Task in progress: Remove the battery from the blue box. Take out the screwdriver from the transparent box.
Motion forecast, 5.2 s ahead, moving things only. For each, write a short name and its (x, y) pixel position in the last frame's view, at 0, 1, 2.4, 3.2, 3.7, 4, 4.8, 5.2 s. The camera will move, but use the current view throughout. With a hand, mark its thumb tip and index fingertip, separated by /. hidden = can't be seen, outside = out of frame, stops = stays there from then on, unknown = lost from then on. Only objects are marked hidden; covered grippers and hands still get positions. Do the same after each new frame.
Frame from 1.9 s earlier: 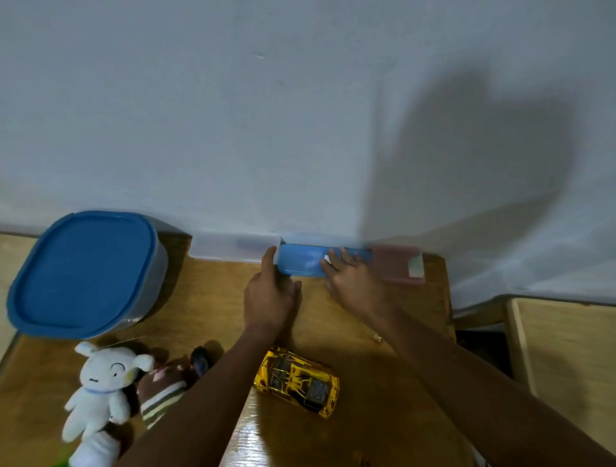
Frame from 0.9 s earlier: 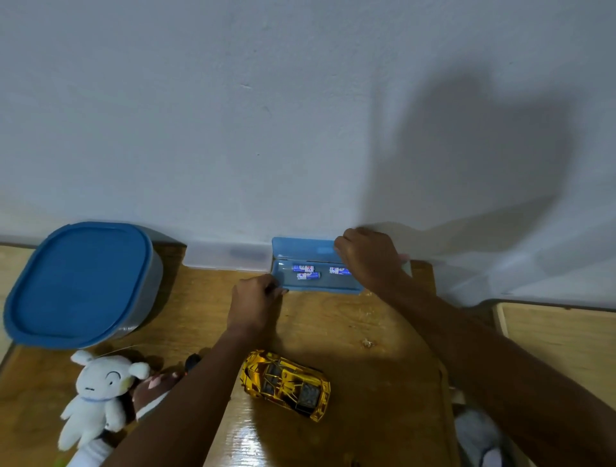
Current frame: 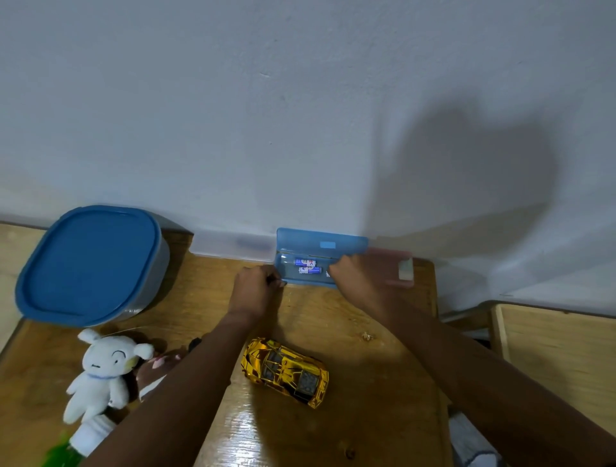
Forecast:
bunch of three blue-and-white batteries: (310, 267) (303, 273) (319, 284) (331, 300) stops
left hand: (281, 281)/(279, 279) (281, 280)/(278, 278) (279, 280)/(278, 275) (287, 283)/(279, 273) (285, 280)/(282, 274) (284, 279)/(277, 268) (288, 268)/(279, 257) (270, 265)/(258, 247)
right hand: (353, 270)/(344, 277) (304, 274)/(305, 274) (320, 288)/(315, 275) (330, 306)/(337, 295) (359, 251)/(369, 253) (357, 253)/(367, 241) (349, 273)/(355, 263) (329, 269)/(334, 257)

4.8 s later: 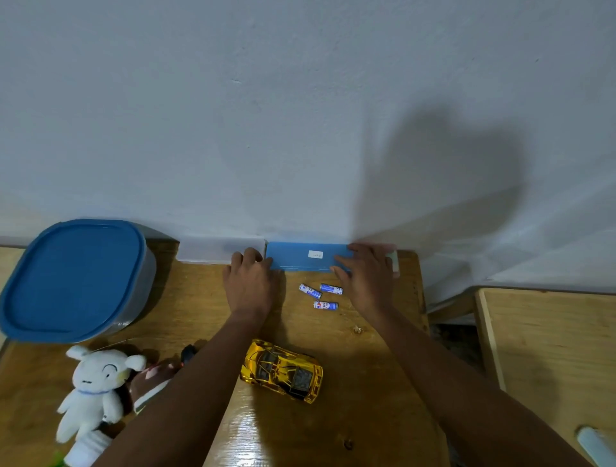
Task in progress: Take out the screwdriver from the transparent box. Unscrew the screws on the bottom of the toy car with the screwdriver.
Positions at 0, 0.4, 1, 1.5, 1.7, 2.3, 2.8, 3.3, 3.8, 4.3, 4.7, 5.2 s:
transparent plastic box: (220, 250) (220, 250) (216, 254) (208, 262) (207, 262) (209, 260) (209, 258) (188, 271) stops
black-handled screwdriver: hidden hidden hidden hidden hidden (219, 259) (221, 260) (230, 273) (318, 352) (311, 386) (276, 388) outside
gold toy car: (282, 371) (282, 371) (282, 371) (282, 371) (282, 371) (282, 371) (282, 371) (282, 371) (280, 369) (271, 376) (234, 385) (131, 431)
left hand: (276, 269)/(266, 259) (258, 268)/(246, 250) (207, 274)/(172, 248) (200, 275)/(164, 249) (201, 276)/(161, 247) (194, 281)/(184, 268) (198, 280)/(183, 265) (219, 316)/(204, 301) (287, 376)/(253, 372) (286, 382)/(243, 370) (209, 409)/(223, 393) (78, 462)/(116, 453)
right hand: (337, 269)/(341, 259) (316, 267)/(321, 255) (229, 271)/(232, 250) (231, 288)/(239, 271) (234, 288)/(239, 274) (232, 240)/(237, 241) (231, 260)/(237, 260) (242, 276)/(241, 267) (332, 358)/(326, 351) (325, 397)/(319, 389) (293, 390)/(285, 370) outside

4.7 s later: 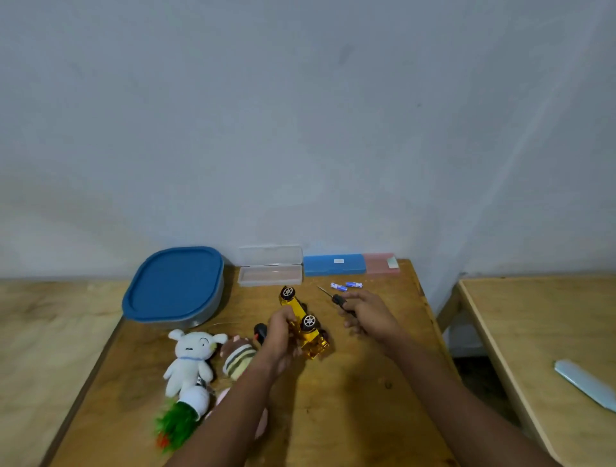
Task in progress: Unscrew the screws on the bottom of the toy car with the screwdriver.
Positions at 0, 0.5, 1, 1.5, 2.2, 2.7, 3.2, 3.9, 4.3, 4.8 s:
black-handled screwdriver: (338, 300) (293, 305) (281, 309) (338, 263) (340, 237) (329, 233) (334, 230) (334, 223) stops
gold toy car: (304, 323) (259, 320) (254, 315) (300, 280) (302, 259) (297, 255) (299, 257) (302, 260) (303, 264) (308, 263)
black battery cover: hidden (256, 323) (251, 320) (305, 282) (307, 260) (302, 255) (305, 259) (307, 260) (307, 264) (312, 263)
left hand: (298, 319)/(303, 314) (253, 305)/(267, 307) (245, 297)/(262, 304) (300, 264)/(307, 269) (305, 239)/(310, 247) (298, 240)/(304, 241) (300, 242)/(305, 244) (303, 241)/(310, 248) (301, 247)/(311, 250) (306, 244)/(318, 248)
right hand: (347, 306)/(340, 297) (291, 301)/(293, 299) (277, 304)/(281, 301) (333, 263)/(332, 262) (340, 241)/(331, 239) (325, 232)/(328, 239) (327, 232)/(321, 228) (325, 225)/(316, 200) (325, 217)/(315, 196) (329, 208)/(319, 195)

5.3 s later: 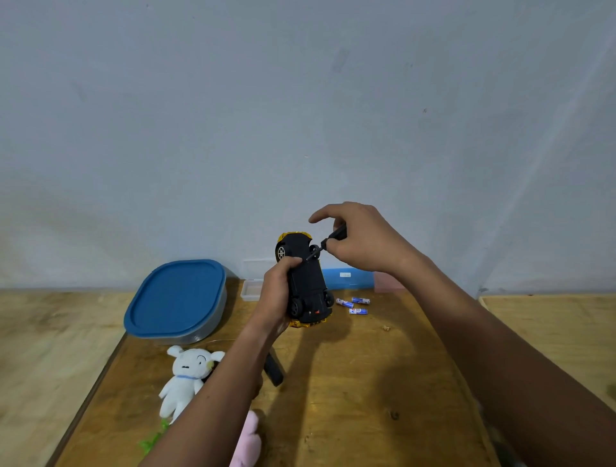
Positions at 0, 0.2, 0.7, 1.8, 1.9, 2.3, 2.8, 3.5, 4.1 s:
black-handled screwdriver: (329, 242) (331, 245) (331, 241) (330, 253) (331, 253) (330, 253) (330, 258) (339, 276) (344, 291)
gold toy car: (304, 279) (305, 281) (305, 277) (301, 281) (304, 281) (302, 281) (302, 285) (309, 297) (324, 316)
black battery cover: (307, 280) (308, 282) (308, 278) (305, 282) (306, 282) (306, 282) (305, 286) (311, 296) (327, 316)
left hand: (300, 260)/(313, 263) (301, 263)/(314, 266) (301, 258)/(314, 262) (298, 263)/(309, 269) (300, 263)/(311, 269) (298, 263)/(309, 269) (300, 265)/(311, 272) (305, 278)/(318, 283) (321, 297)/(334, 301)
right hand: (329, 238)/(308, 219) (317, 224)/(319, 222) (322, 237)/(312, 221) (327, 253)/(320, 243) (324, 252)/(322, 246) (324, 252)/(320, 238) (325, 255)/(321, 246) (334, 279)/(329, 274) (331, 294)/(330, 296)

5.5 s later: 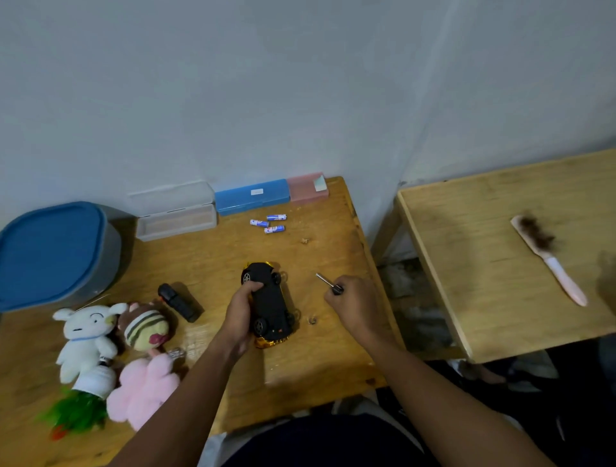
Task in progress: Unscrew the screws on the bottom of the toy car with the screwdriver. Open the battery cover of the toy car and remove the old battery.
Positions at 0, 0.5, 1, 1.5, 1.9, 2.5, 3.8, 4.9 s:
gold toy car: (268, 304) (269, 311) (269, 314) (251, 309) (221, 295) (215, 292) (208, 317) (227, 282)
black battery cover: (269, 302) (271, 310) (271, 312) (252, 307) (221, 293) (213, 286) (268, 306) (267, 316)
blue-and-white battery: hidden hidden hidden hidden hidden hidden (204, 305) (223, 274)
blue-and-white battery: hidden hidden hidden hidden hidden hidden (207, 313) (228, 281)
blue-and-white battery: hidden hidden hidden hidden hidden hidden (211, 320) (234, 288)
left hand: (262, 286)/(276, 287) (263, 293)/(275, 293) (264, 297)/(278, 297) (239, 292)/(260, 289) (203, 276)/(226, 272) (195, 270)/(218, 267) (200, 304)/(215, 302) (213, 270)/(219, 253)
right hand: (332, 292)/(336, 299) (338, 290)/(340, 291) (338, 289)/(343, 287) (275, 289)/(277, 275) (217, 289)/(209, 271) (207, 290)/(199, 272) (275, 304)/(267, 294) (228, 271)/(233, 259)

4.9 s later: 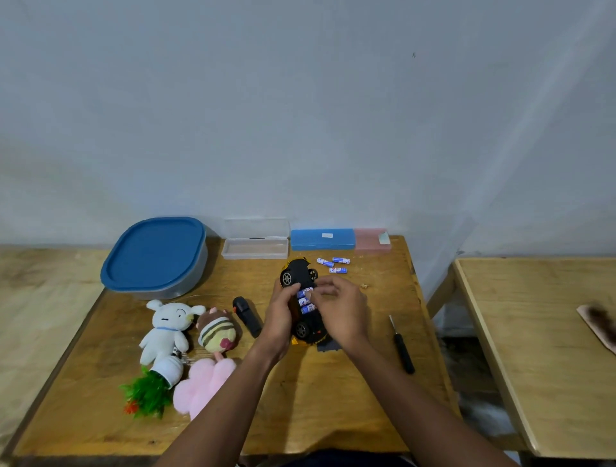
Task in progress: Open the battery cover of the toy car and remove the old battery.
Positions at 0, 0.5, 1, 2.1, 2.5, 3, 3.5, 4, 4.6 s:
blue-and-white battery: (305, 293) (309, 288) (311, 283) (320, 291) (316, 293) (316, 300) (319, 298) (331, 297) (330, 293)
left hand: (297, 287)/(302, 275) (300, 280)/(305, 276) (297, 277)/(314, 277) (294, 279)/(305, 276) (297, 282)/(306, 276) (298, 283)/(312, 282) (290, 281)/(309, 284) (288, 279)/(306, 281) (290, 283)/(295, 271)
right hand: (310, 291)/(315, 281) (311, 286)/(320, 276) (313, 285)/(317, 274) (299, 292)/(300, 286) (297, 297)/(300, 294) (300, 300)/(301, 299) (299, 297)/(296, 291) (320, 281)/(321, 283) (310, 296)/(310, 293)

